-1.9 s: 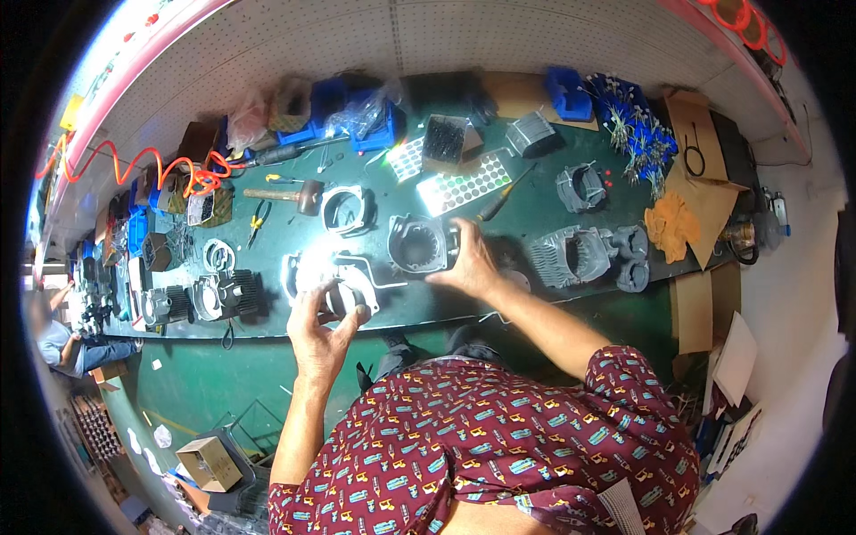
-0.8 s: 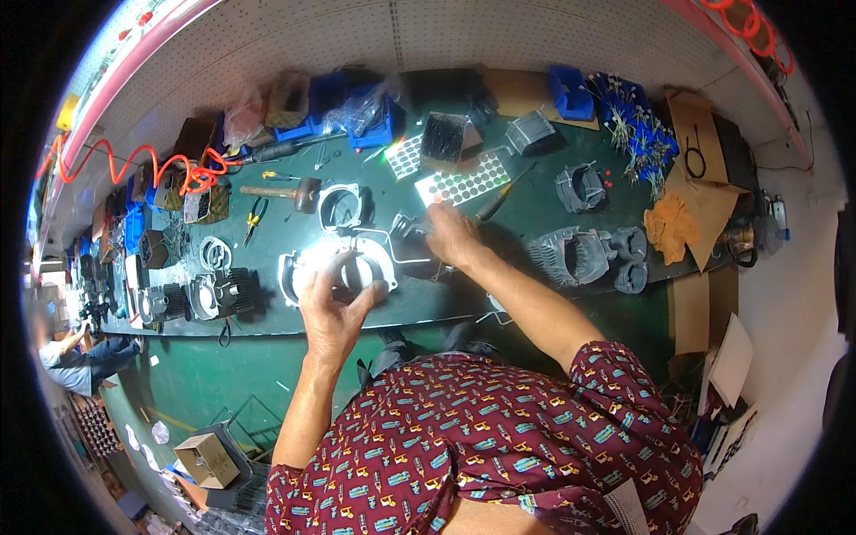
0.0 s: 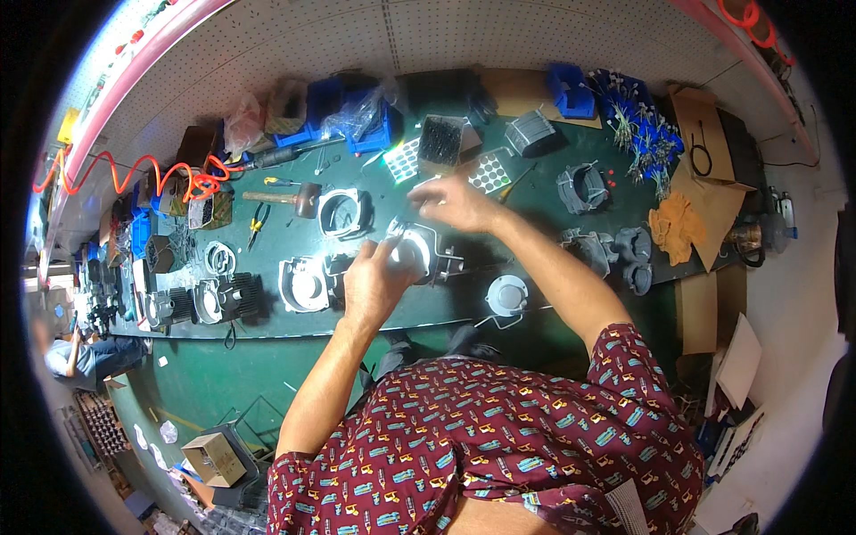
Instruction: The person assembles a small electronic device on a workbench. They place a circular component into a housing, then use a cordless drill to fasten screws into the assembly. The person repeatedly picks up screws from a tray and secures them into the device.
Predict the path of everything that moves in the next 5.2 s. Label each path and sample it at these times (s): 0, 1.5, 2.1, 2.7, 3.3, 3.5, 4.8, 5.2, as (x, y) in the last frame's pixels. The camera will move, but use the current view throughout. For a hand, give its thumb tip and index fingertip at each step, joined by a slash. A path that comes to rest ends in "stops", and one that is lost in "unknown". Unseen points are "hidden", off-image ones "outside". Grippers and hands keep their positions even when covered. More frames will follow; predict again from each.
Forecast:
finned metal housing: (588, 251) (588, 251) (588, 251) (588, 251) (588, 251) (588, 251) (588, 251) (566, 262)
round metal insert with bent tube: (507, 296) (507, 296) (512, 296) (501, 295) (502, 299) (510, 304) (568, 323) (566, 307)
left hand: (409, 270)/(395, 241) (413, 269)/(406, 244) (475, 304)/(492, 282) (493, 304)/(490, 274) (490, 303)/(497, 276) (492, 311)/(499, 284) (546, 335)/(545, 309) (538, 317)/(519, 303)
right hand: (425, 212)/(411, 197) (414, 225)/(414, 224) (511, 305)/(511, 312) (513, 283)/(507, 289) (509, 290)/(505, 300) (512, 306)/(518, 279) (575, 299)/(570, 261) (587, 283)/(586, 236)

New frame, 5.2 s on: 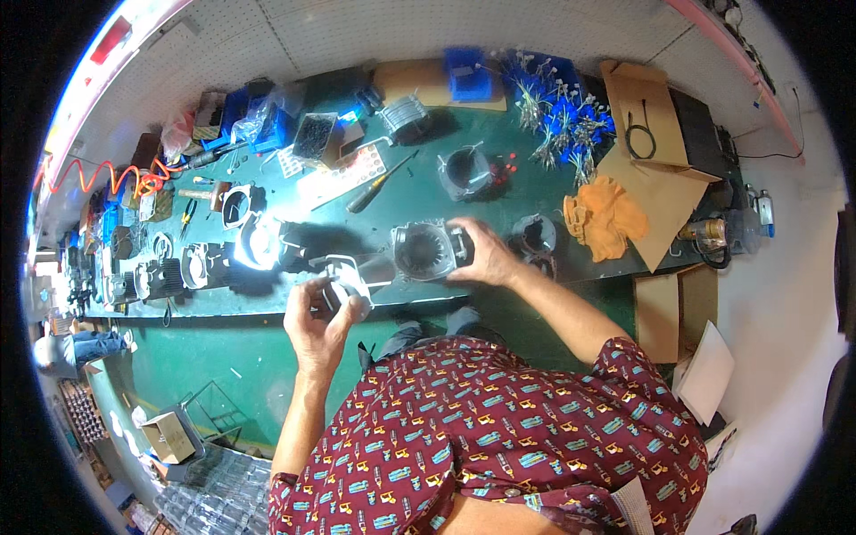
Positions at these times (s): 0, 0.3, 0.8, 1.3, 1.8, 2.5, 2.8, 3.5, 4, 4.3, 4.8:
finned metal housing: (425, 250) (438, 253) (445, 252) (445, 252) (445, 252) (445, 252) (445, 252) (431, 248) stops
round metal insert with bent tube: (342, 288) (410, 252) (427, 247) stops
left hand: (352, 301)/(330, 285) (409, 273)/(386, 251) (432, 267)/(414, 242) (437, 256)/(421, 236) (434, 256)/(422, 236) (429, 263)/(420, 237) (426, 266)/(418, 237) (433, 288)/(431, 299) (429, 286)/(430, 295) (430, 282)/(428, 292) (384, 292)/(378, 287)
right hand: (455, 274)/(452, 222) (443, 287)/(458, 230) (450, 216)/(441, 202) (432, 224)/(418, 213) (432, 220)/(417, 214) (423, 225)/(425, 220) (420, 213)/(423, 214) (454, 258)/(448, 224) stops

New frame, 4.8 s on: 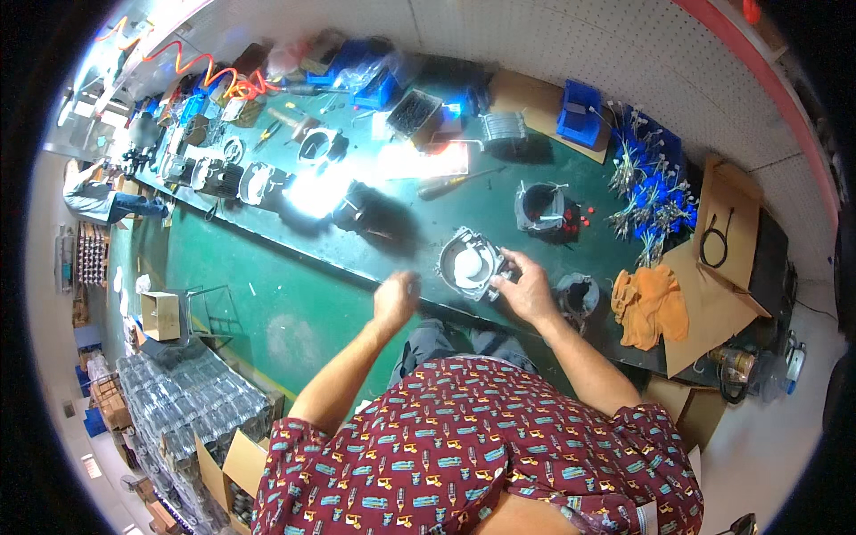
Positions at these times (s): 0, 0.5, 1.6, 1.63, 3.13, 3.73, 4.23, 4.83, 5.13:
finned metal housing: (472, 263) (468, 267) (316, 237) (316, 237) (458, 282) (466, 280) stops
looped black cable: (213, 211) (213, 211) (213, 211) (211, 225) (380, 330) (409, 291) (422, 281) (435, 293) (416, 286)
left hand: (416, 284)/(412, 277) (409, 285)/(406, 282) (244, 212)/(237, 208) (245, 214)/(237, 211) (387, 307)/(396, 269) (429, 301)/(435, 278) (435, 302)/(441, 284) stops
right hand: (495, 281)/(504, 252) (518, 278)/(533, 253) (379, 250)/(386, 244) (383, 255)/(390, 248) (492, 271)/(507, 258) (491, 284)/(508, 252) (480, 292)/(496, 258) stops

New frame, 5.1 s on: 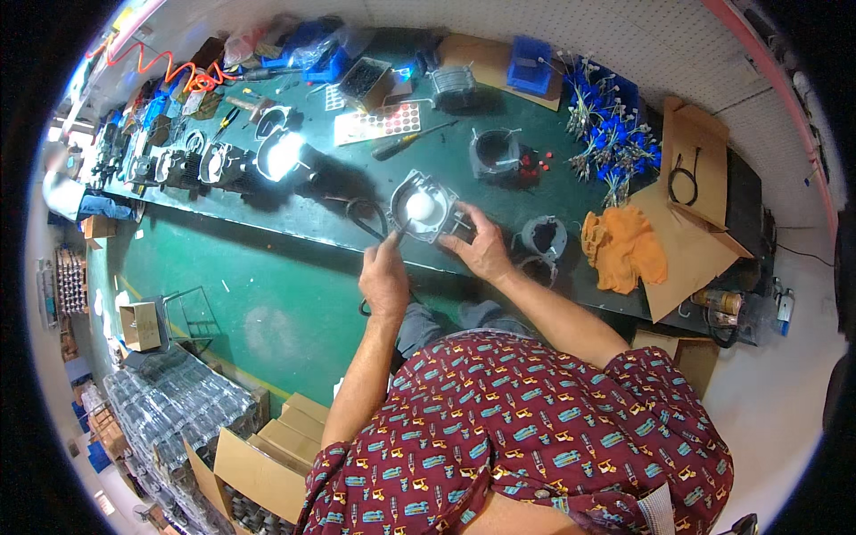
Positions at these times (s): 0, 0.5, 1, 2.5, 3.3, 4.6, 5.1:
finned metal housing: (424, 207) (433, 208) (441, 211) (425, 210) (433, 204) stops
round metal insert with bent tube: (420, 206) (426, 206) (432, 208) (423, 210) (439, 200) stops
looped black cable: (370, 225) (397, 201) (427, 186) (368, 217) hidden hidden hidden
left hand: (400, 256)/(404, 238) (411, 240)/(417, 224) (418, 224)/(432, 211) (373, 234)/(368, 212) (281, 375)/(281, 372) (137, 250)/(137, 247) (143, 261)/(146, 257)
right hand: (443, 238)/(461, 204) (450, 234)/(463, 199) (455, 230)/(463, 193) (455, 210)/(465, 177) (241, 243)/(252, 246) (176, 141)/(182, 133) (242, 108)/(250, 103)

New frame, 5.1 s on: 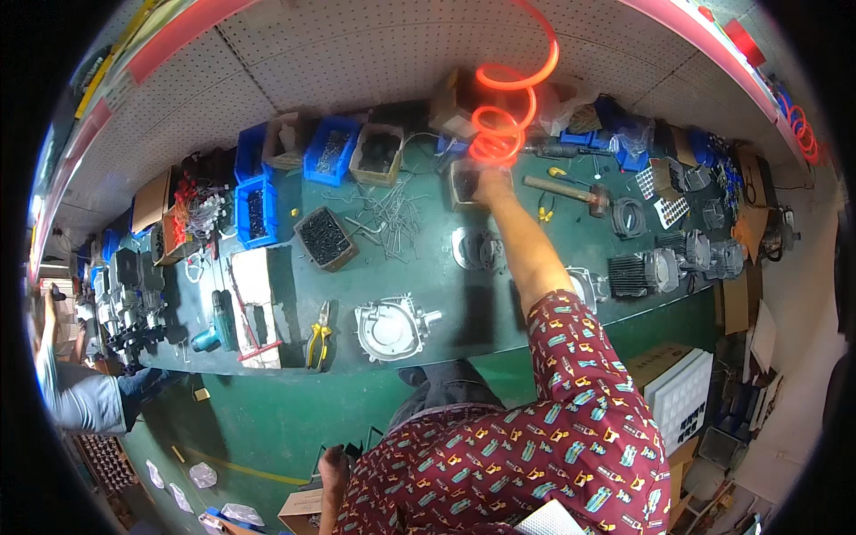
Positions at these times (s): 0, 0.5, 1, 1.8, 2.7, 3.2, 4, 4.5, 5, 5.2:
teal cordless drill: (219, 325) (219, 325) (219, 325) (199, 337) (278, 399) (265, 386) (298, 348) (352, 324) (328, 326) (296, 356)
bunch of small black screws: hidden hidden (517, 220) (424, 362) (430, 312) (417, 291) hidden hidden hidden hidden
left hand: (342, 457)/(340, 447) (320, 430)/(314, 423) (220, 363)/(208, 334) (201, 350)/(191, 322) (297, 391)/(292, 371) (285, 382)/(277, 359) (303, 354)/(302, 324) (331, 338)/(336, 308) (336, 349)/(335, 307) (314, 367)/(309, 323)
right hand: (481, 192)/(482, 184) (488, 179)/(486, 173) (522, 203)/(512, 204) (421, 352)/(418, 342) (437, 309)/(424, 302) (414, 290)/(418, 287) (405, 305)/(411, 288) (404, 307)/(408, 290) (406, 302)/(413, 285) (439, 286)/(431, 277)

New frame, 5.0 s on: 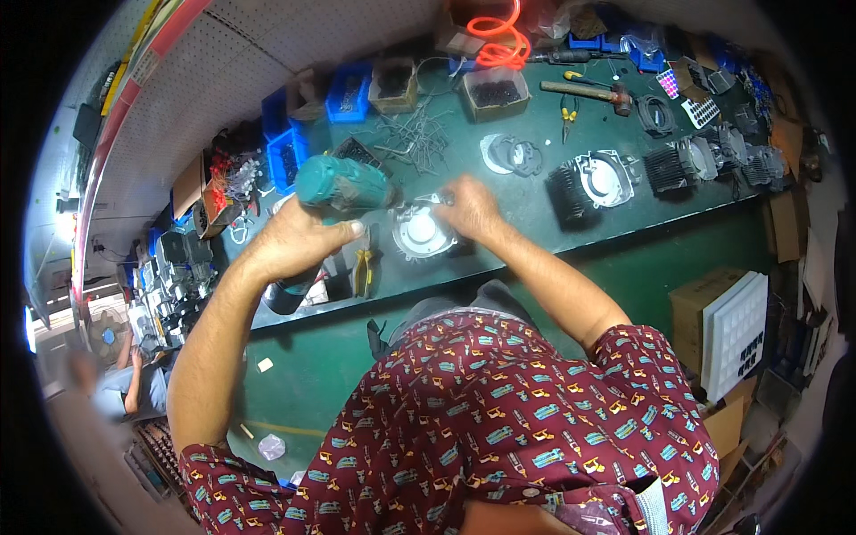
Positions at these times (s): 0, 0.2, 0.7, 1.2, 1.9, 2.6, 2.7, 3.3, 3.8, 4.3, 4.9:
teal cordless drill: (340, 187) (319, 218) (320, 295) (321, 307) (313, 316) (356, 311) (369, 303) (369, 290) (336, 319) (340, 318) (338, 342)
bunch of small black screws: hidden hidden (469, 228) (461, 234) (455, 236) hidden hidden hidden (448, 195) (443, 193) (420, 206)
left hand: (360, 232)/(358, 200) (341, 255)/(337, 221) (345, 318)/(346, 300) (345, 330)/(348, 316) (339, 335)/(338, 318) (365, 333)/(356, 313) (367, 330)/(359, 310) (373, 320)/(360, 307) (368, 334)/(359, 315) (371, 330)/(365, 314) (364, 349)/(356, 348)
right hand: (439, 209)/(444, 194) (468, 187)/(460, 181) (474, 218)/(467, 217) (463, 232)/(457, 225) (456, 237)/(444, 235) (438, 211)/(439, 198) (437, 211)/(439, 199) (434, 213)/(436, 202) (454, 184)/(443, 184) (443, 180)/(442, 191) (420, 195)/(426, 206)

